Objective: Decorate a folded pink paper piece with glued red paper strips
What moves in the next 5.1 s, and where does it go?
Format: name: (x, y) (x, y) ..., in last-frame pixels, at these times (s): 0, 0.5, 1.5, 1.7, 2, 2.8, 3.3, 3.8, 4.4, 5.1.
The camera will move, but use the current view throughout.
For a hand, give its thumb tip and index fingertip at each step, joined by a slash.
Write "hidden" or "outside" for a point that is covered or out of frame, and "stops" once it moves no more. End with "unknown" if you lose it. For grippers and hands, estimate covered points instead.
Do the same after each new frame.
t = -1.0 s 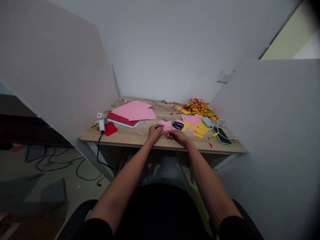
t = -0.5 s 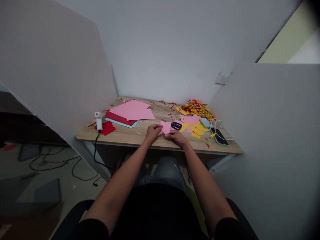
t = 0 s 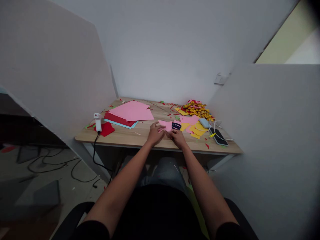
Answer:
folded pink paper piece: (166, 127) (167, 132) (167, 133) (166, 133) (167, 132) (167, 132) (168, 130) (167, 131) (169, 130) (168, 132)
right hand: (167, 131)/(166, 130) (166, 133)/(165, 133) (166, 132)/(167, 133) (165, 134)/(166, 134) (167, 131)/(167, 131) (166, 132)/(166, 134) (172, 128)/(170, 128) (171, 129)/(169, 128) (174, 127)/(172, 126) (166, 131)/(167, 128)

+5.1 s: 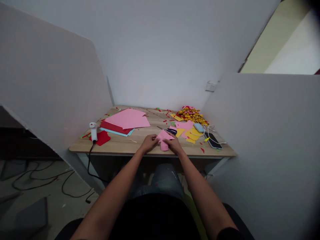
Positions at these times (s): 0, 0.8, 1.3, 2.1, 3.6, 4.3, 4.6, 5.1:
folded pink paper piece: (164, 139) (165, 139) (165, 140) (162, 139) (157, 131) (157, 133) (158, 133) (161, 133)
left hand: (161, 138)/(161, 139) (164, 143)/(161, 144) (162, 142)/(162, 143) (157, 135)/(158, 135) (157, 138)/(152, 131) (157, 136)/(156, 135) stops
right hand: (163, 138)/(164, 134) (162, 138)/(162, 136) (161, 139)/(161, 138) (163, 136)/(162, 135) (161, 137)/(162, 135) (159, 139)/(160, 140) stops

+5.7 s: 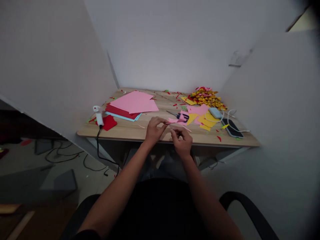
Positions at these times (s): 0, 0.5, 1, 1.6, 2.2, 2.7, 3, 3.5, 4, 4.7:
folded pink paper piece: (174, 122) (188, 143) (173, 154) (175, 153) (182, 152) (178, 158) (179, 157) (172, 169) (165, 169) (159, 164)
left hand: (168, 124)/(166, 124) (166, 156)/(157, 154) (169, 151)/(171, 148) (171, 159)/(179, 155) (173, 159)/(182, 155) (176, 159)/(189, 153) (177, 158)/(187, 152) (172, 159)/(180, 149) (166, 160)/(163, 145) (160, 160)/(160, 161)
right hand: (172, 130)/(172, 130) (182, 154)/(174, 155) (179, 152)/(176, 146) (183, 153)/(176, 149) (187, 155)/(179, 142) (189, 156)/(182, 156) (187, 157)/(182, 152) (185, 164)/(176, 163) (183, 163)/(173, 160) (170, 172)/(160, 159)

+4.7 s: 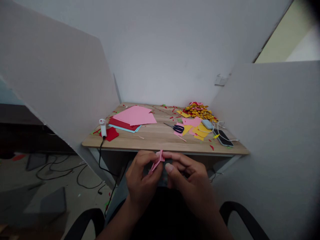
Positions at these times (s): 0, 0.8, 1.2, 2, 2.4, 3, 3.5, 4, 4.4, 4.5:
folded pink paper piece: (158, 161) (158, 156) (158, 157) (161, 155) (159, 157) (160, 156) (165, 164) (162, 164) (160, 167) (160, 168)
left hand: (158, 160)/(158, 158) (161, 158)/(160, 157) (160, 157)/(161, 157) (160, 157)/(162, 158) (160, 157)/(161, 154) (160, 156)/(163, 149) (164, 158)/(171, 152) (163, 160)/(165, 154) stops
right hand: (165, 166)/(158, 158) (166, 158)/(162, 155) (160, 157)/(163, 156) (163, 156)/(164, 159) (166, 155)/(162, 153) (165, 158)/(163, 162) (169, 162)/(169, 163) (166, 167)/(167, 168) (165, 163)/(163, 164) (165, 163)/(161, 162)

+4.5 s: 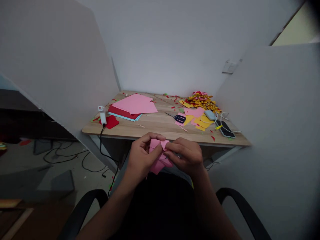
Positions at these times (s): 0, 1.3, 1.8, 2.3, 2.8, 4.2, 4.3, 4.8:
folded pink paper piece: (159, 156) (174, 162) (174, 161) (172, 155) (170, 154) (170, 155) (171, 153) (168, 142)
left hand: (164, 145)/(163, 141) (177, 150)/(175, 151) (169, 144)/(170, 145) (170, 147)/(168, 139) (167, 147)/(166, 140) (166, 142)/(169, 142) (167, 141)/(170, 140) (166, 133)/(169, 130)
right hand: (165, 151)/(162, 150) (172, 150)/(174, 137) (173, 144)/(176, 149) (168, 146)/(173, 144) (169, 145)/(173, 147) (170, 141)/(171, 145) (170, 140)/(172, 142) (170, 129)/(172, 135)

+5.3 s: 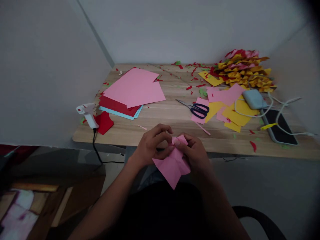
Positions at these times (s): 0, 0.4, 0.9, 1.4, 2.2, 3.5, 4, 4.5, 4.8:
folded pink paper piece: (174, 162) (177, 142) (191, 119) (182, 126) (171, 126) (171, 127) (173, 129) (174, 129) (173, 122)
left hand: (172, 146)/(171, 144) (179, 132)/(174, 130) (192, 114)/(186, 108) (185, 117)/(182, 120) (170, 120)/(169, 111) (166, 119)/(164, 118) (164, 134)/(165, 130) (167, 125)/(175, 115) (168, 119)/(165, 120)
right hand: (174, 141)/(177, 147) (179, 129)/(180, 135) (191, 117)/(193, 121) (187, 119)/(184, 123) (179, 118)/(180, 113) (176, 119)/(176, 115) (182, 136)/(179, 133) (186, 129)/(185, 126) (186, 129)/(186, 126)

